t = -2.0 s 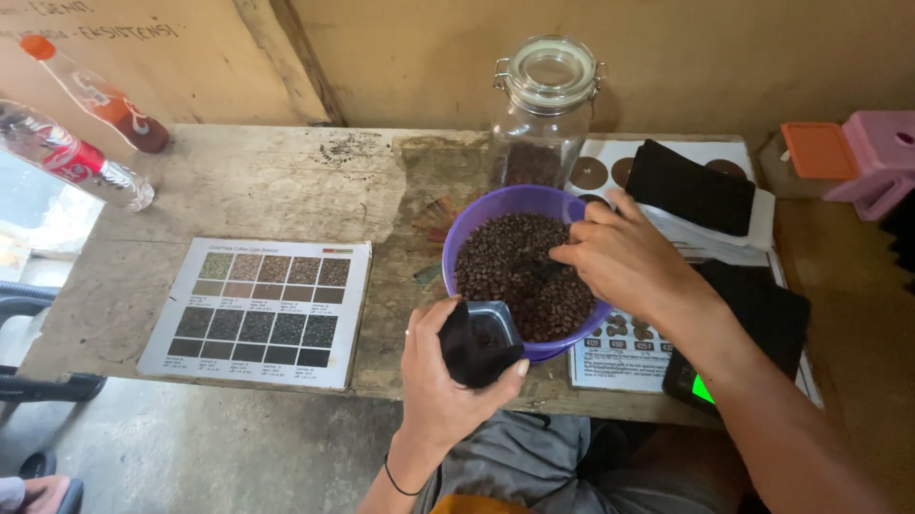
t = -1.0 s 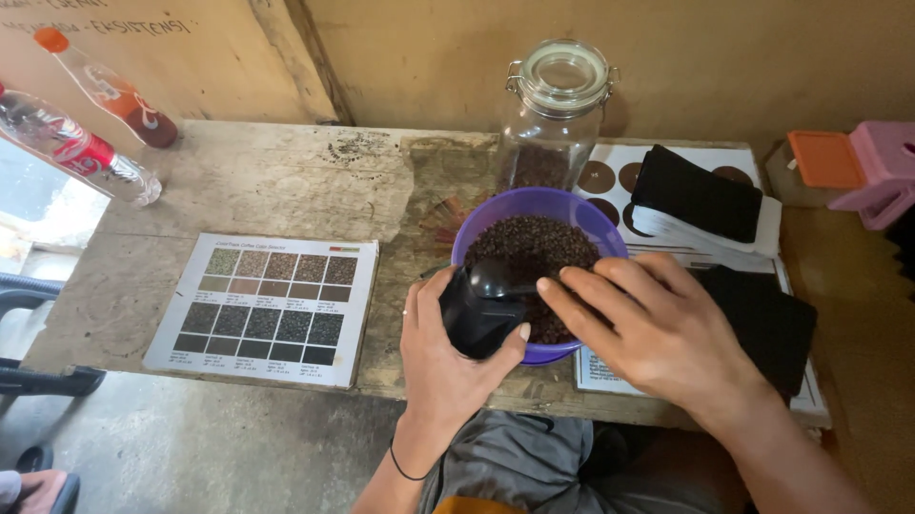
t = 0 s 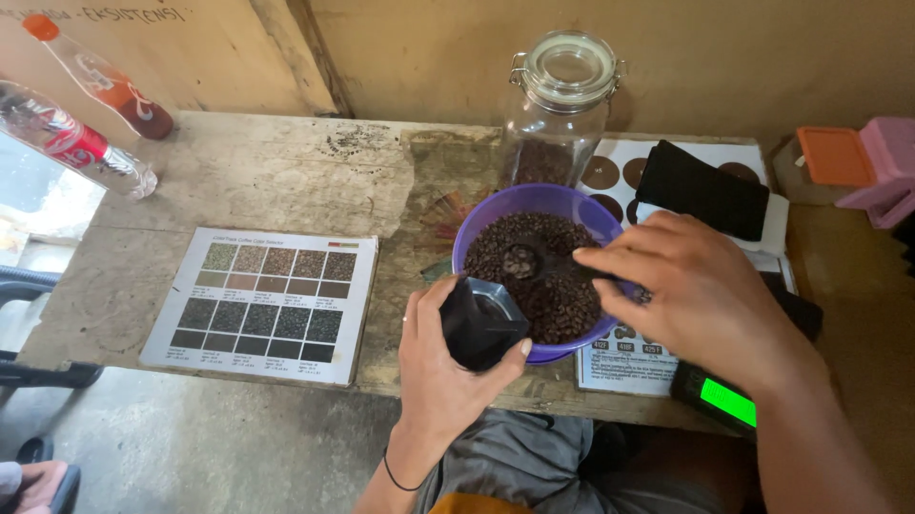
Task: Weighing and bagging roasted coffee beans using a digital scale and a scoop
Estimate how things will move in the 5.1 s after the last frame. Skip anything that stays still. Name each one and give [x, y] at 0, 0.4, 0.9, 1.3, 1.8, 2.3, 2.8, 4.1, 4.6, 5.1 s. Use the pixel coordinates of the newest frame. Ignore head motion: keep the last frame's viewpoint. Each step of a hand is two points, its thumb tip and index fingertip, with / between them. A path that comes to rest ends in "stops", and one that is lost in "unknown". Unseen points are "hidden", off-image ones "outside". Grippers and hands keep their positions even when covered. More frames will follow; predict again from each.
black coffee pouch: [482, 324] [483, 327] [506, 360] [640, 345] [806, 302] [844, 298] [840, 277] [874, 306] [860, 308] [856, 306]
left hand: [523, 346]/[458, 280] [524, 344]/[458, 283] [557, 380]/[488, 319] [711, 372]/[617, 312] [765, 306]/[774, 310] [792, 296]/[786, 300] [803, 259]/[814, 267] [816, 296]/[821, 296] [825, 304]/[827, 309] [824, 289]/[827, 294]
right hand: [597, 287]/[578, 257] [595, 271]/[574, 248] [576, 274]/[567, 247] [685, 383]/[686, 377] [849, 332]/[852, 330] [906, 323]/[909, 326] [881, 319]/[897, 306] [912, 331]/outside [888, 332]/[890, 337] [887, 332]/[898, 336]

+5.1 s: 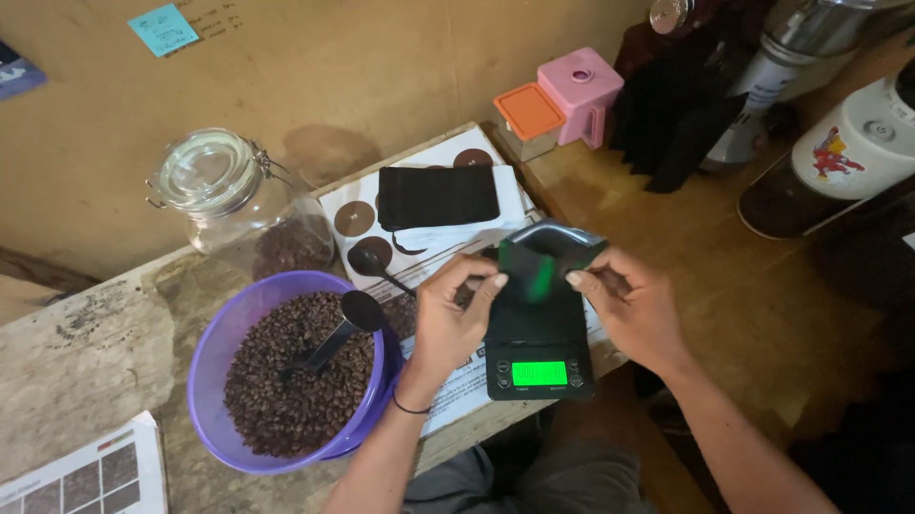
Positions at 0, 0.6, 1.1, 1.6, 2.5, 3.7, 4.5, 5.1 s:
black coffee pouch: [545, 266] [551, 264] [545, 263] [547, 261] [545, 269] [545, 269] [495, 301] [380, 347]
left hand: [501, 273]/[503, 277] [512, 276]/[509, 279] [502, 267]/[502, 270] [505, 271]/[503, 272] [464, 269]/[473, 253] [466, 273]/[469, 258] [500, 361]/[438, 297] [396, 462]/[331, 387]
right hand: [572, 277]/[579, 277] [581, 271]/[585, 272] [574, 273]/[587, 271] [578, 272]/[592, 271] [613, 256]/[614, 253] [589, 284]/[594, 282] [525, 292]/[524, 281] [391, 339]/[380, 287]

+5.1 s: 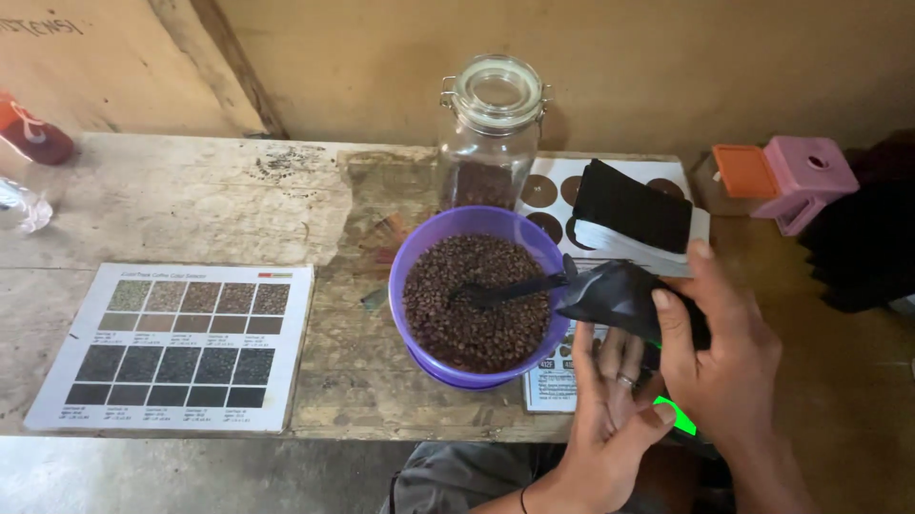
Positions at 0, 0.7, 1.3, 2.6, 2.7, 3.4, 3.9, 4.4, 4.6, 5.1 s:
black coffee pouch: [623, 301] [604, 283] [609, 283] [766, 315] [772, 313] [744, 311] [724, 310] [724, 310] [724, 310] [687, 301]
left hand: [660, 402]/[583, 312] [650, 381]/[583, 287] [655, 378]/[594, 290] [738, 303]/[777, 280] [751, 296]/[787, 279] [717, 300]/[738, 286] [667, 285]/[662, 280] [667, 283]/[665, 283] [680, 294]/[686, 265] [698, 354]/[639, 296]
right hand: [664, 298]/[696, 249] [651, 281]/[626, 259] [651, 279]/[639, 238] [832, 314]/[828, 307] [839, 320]/[837, 312] [772, 339]/[778, 331] [769, 348]/[778, 358] [776, 348]/[789, 372] [808, 339]/[839, 329] [753, 313]/[797, 261]

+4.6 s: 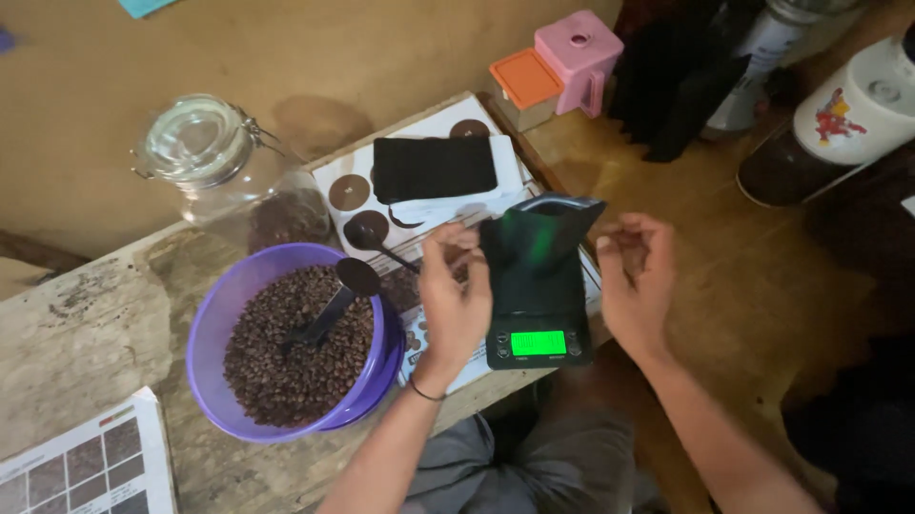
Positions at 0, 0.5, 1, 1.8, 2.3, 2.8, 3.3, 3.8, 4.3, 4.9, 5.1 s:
black coffee pouch: [548, 237] [488, 258] [378, 294] [356, 306] [357, 305] [390, 290] [501, 266] [541, 245] [549, 237] stops
left hand: [474, 257]/[461, 230] [473, 327]/[422, 287] [367, 369]/[354, 309] [393, 364]/[366, 305] [396, 361]/[368, 305] [388, 362]/[346, 305] [470, 304]/[414, 241] [494, 244]/[509, 234] [495, 242]/[511, 228] [466, 247]/[470, 226] [466, 246]/[468, 225]
right hand: [603, 239]/[622, 217] [492, 268]/[501, 203] [352, 313]/[347, 279] [347, 313]/[290, 288] [360, 307]/[307, 284] [383, 298]/[350, 261] [535, 238]/[532, 233] [587, 229]/[584, 221] [590, 237]/[590, 221] [604, 235]/[609, 228] [606, 237]/[611, 231]

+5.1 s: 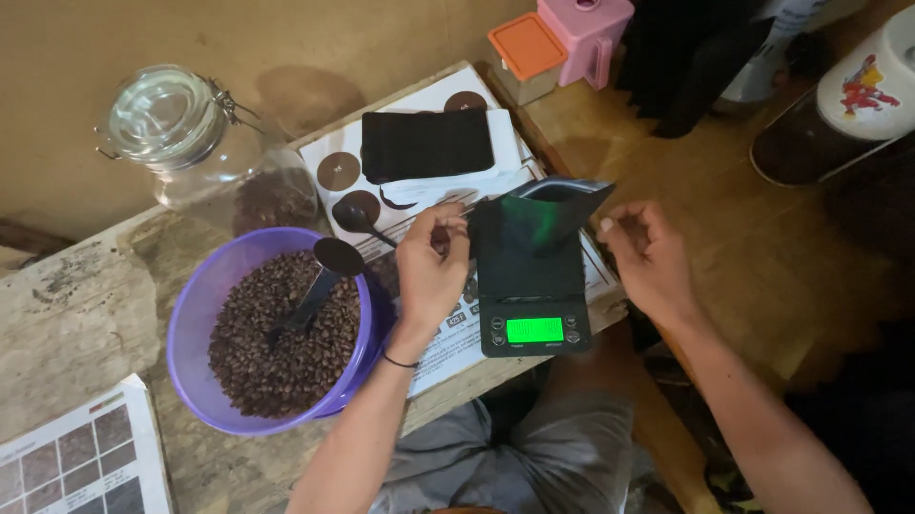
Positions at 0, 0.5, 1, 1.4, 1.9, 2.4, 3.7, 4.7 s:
black coffee pouch: [550, 218] [550, 218] [490, 255] [388, 284] [352, 298] [357, 295] [512, 228] [547, 216]
left hand: [459, 231]/[461, 209] [474, 249]/[446, 206] [489, 319]/[418, 266] [395, 359]/[324, 303] [385, 365]/[323, 312] [384, 357]/[329, 304] [451, 235]/[441, 177] [455, 226]/[449, 188]
right hand: [608, 221]/[614, 214] [607, 227]/[617, 204] [508, 246]/[493, 213] [386, 290]/[354, 273] [353, 300]/[294, 280] [343, 300]/[340, 286] [555, 212]/[555, 208] [590, 222]/[591, 213]

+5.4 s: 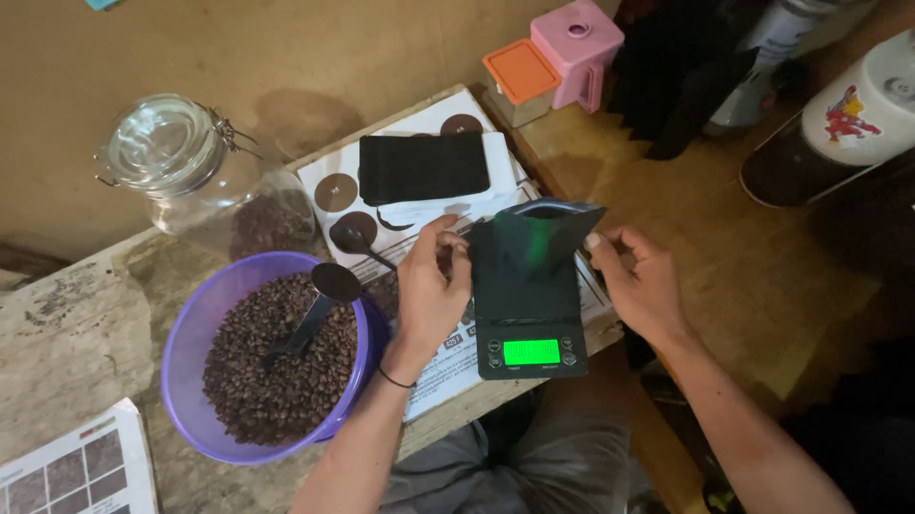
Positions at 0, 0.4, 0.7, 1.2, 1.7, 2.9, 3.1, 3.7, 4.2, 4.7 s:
black coffee pouch: [543, 240] [541, 242] [546, 244] [592, 239] [592, 259] [586, 271] [584, 273] [589, 258] [595, 256] [612, 242]
left hand: [456, 250]/[454, 218] [504, 279]/[483, 214] [559, 257]/[547, 213] [623, 230]/[623, 209] [601, 232]/[607, 214] [597, 233]/[602, 231] [601, 233]/[605, 232] [587, 219]/[569, 229] [584, 211]/[572, 230] [578, 207]/[586, 223]
right hand: [597, 238]/[594, 249] [605, 242]/[603, 217] [574, 250]/[591, 254] [628, 219]/[636, 229] [629, 237]/[641, 246] [612, 240]/[620, 250] [613, 245]/[620, 256] [627, 238]/[641, 247] [651, 215]/[659, 230] [676, 209]/[679, 226]

